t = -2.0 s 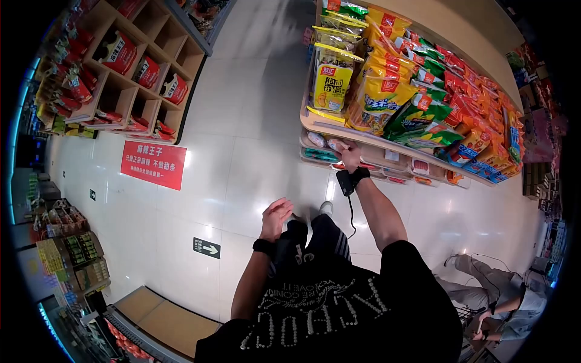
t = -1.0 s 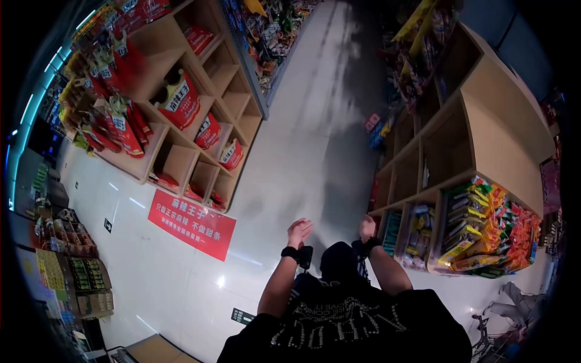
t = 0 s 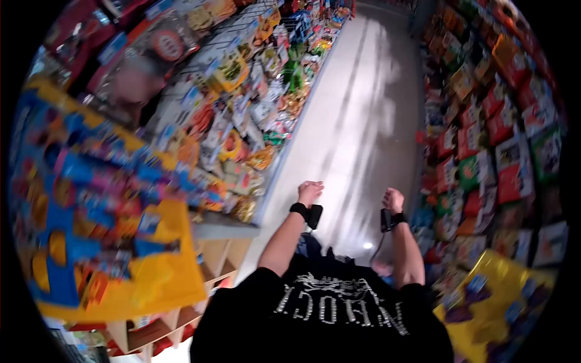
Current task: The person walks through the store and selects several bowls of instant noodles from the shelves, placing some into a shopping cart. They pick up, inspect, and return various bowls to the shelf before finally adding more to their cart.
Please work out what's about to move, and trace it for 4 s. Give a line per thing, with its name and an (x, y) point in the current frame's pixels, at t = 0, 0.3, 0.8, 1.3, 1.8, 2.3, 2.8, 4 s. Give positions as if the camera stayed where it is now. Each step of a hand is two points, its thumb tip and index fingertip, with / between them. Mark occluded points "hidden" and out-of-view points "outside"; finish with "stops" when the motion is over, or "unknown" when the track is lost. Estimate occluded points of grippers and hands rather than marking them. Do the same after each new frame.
left hand: (317, 183)/(316, 180) (365, 93)/(365, 92) (381, 40)/(382, 40) (405, 25)/(405, 26) (401, 8)/(400, 9) outside outside outside
right hand: (388, 187)/(386, 186) (423, 128)/(421, 127) (424, 56)/(423, 57) (436, 42)/(435, 41) (422, 20)/(421, 20) (411, 3)/(410, 3) outside outside

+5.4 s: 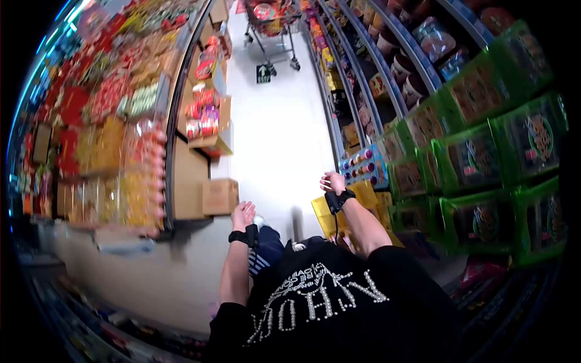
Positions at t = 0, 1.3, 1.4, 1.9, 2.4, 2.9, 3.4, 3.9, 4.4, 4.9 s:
metal shopping cart: (271, 25) (271, 25) (271, 25) (272, 20) (277, 4) outside stops
left hand: (242, 202)/(244, 200) (240, 12)/(242, 15) (241, 7)/(242, 9) outside outside outside outside outside outside outside
right hand: (326, 172)/(324, 172) (289, 23)/(289, 25) (285, 18)/(286, 20) (277, 24)/(281, 28) outside/(286, 1) outside outside outside outside outside

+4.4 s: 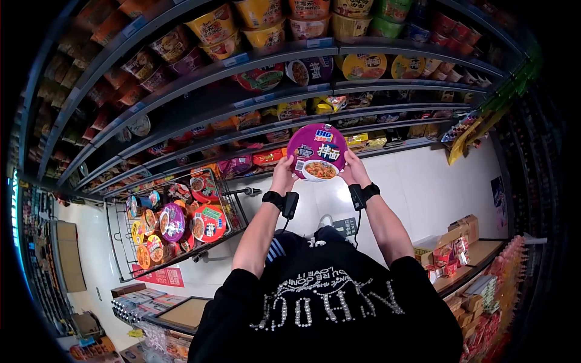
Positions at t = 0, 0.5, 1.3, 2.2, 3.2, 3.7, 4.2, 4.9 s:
purple BIG noodle bowl: (318, 152) (320, 143) (321, 140) (321, 140) (312, 81) stops
left hand: (291, 156)/(294, 151) (288, 142)/(299, 144) (290, 140)/(300, 142) (293, 141)/(302, 142) (290, 82)/(289, 75) (296, 91)/(295, 89) (273, 208)/(275, 205) (185, 245)/(186, 240)
right hand: (347, 149)/(339, 142) (350, 134)/(342, 126) (351, 132)/(343, 125) (350, 132)/(343, 125) (335, 80)/(336, 72) (336, 84)/(334, 91) (336, 177)/(332, 176) (226, 213)/(224, 212)

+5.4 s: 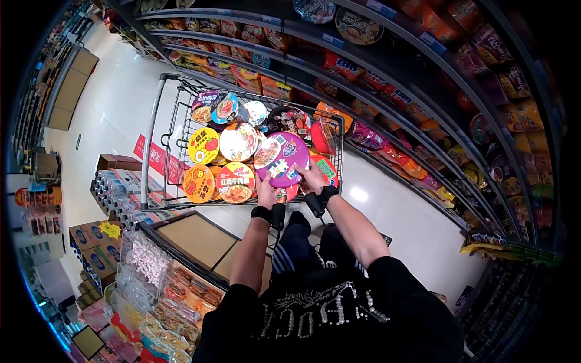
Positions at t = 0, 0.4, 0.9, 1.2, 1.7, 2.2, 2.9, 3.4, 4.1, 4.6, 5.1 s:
purple BIG noodle bowl: (281, 159) (324, 168) (419, 198) (453, 198) (463, 203) (459, 205) (457, 206) (454, 204) (483, 150) (486, 148) (486, 146)
left hand: (268, 169)/(266, 167) (308, 173)/(305, 169) (410, 180)/(410, 177) (440, 191)/(442, 183) (448, 191)/(451, 191) (444, 199)/(447, 189) (440, 199)/(443, 190) (439, 201)/(443, 191) (476, 144)/(475, 139) (480, 135)/(480, 133) (444, 175)/(442, 169)
right hand: (297, 163)/(301, 155) (342, 167)/(343, 157) (437, 206)/(434, 197) (466, 211)/(465, 202) (477, 216)/(476, 206) (475, 217)/(474, 209) (473, 216)/(472, 209) (469, 214)/(467, 207) (487, 164)/(488, 159) (489, 159)/(486, 159) (462, 183)/(460, 180)

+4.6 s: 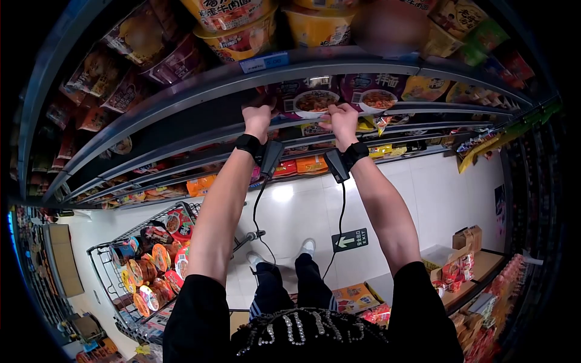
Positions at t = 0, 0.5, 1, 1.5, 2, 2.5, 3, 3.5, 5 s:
red BIG noodle bowl: (183, 262) (183, 262) (183, 262) (186, 268) (194, 263) (188, 263) (208, 260) (231, 237) (247, 233)
left hand: (273, 99)/(274, 94) (272, 191)/(272, 184) (205, 277)/(207, 271) (175, 268)/(176, 263) (184, 253)/(182, 245) (168, 252)/(169, 249) (192, 258)/(198, 252) (208, 245)/(208, 231) (216, 245)/(218, 234)
right hand: (331, 102)/(330, 105) (323, 168)/(320, 165) (274, 241)/(269, 236) (207, 273)/(206, 269) (207, 273)/(210, 272) (209, 267)/(210, 262) (222, 251)/(223, 242) (263, 238)/(255, 222) (285, 234)/(279, 216)

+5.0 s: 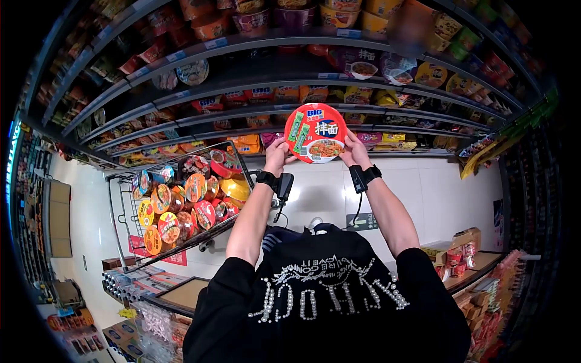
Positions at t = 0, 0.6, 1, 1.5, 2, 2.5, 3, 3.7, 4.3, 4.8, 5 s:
red BIG noodle bowl: (316, 133) (313, 133) (312, 134) (312, 135) (299, 100) (301, 57) (299, 60) (303, 59) stops
left hand: (287, 141)/(289, 135) (285, 140)/(288, 137) (285, 139)/(287, 137) (284, 140)/(287, 137) (278, 108)/(276, 105) (279, 55)/(279, 52) (275, 62)/(277, 62) (282, 59)/(283, 56) (281, 60)/(281, 57) (254, 179)/(256, 176) (230, 199)/(232, 197)
right hand: (346, 133)/(342, 123) (343, 132)/(338, 123) (342, 131)/(340, 125) (341, 133)/(338, 126) (320, 106)/(324, 93) (319, 63)/(324, 62) (320, 66)/(318, 67) (321, 64)/(324, 63) (322, 69)/(325, 66) (285, 176)/(284, 176) (271, 190)/(267, 190)

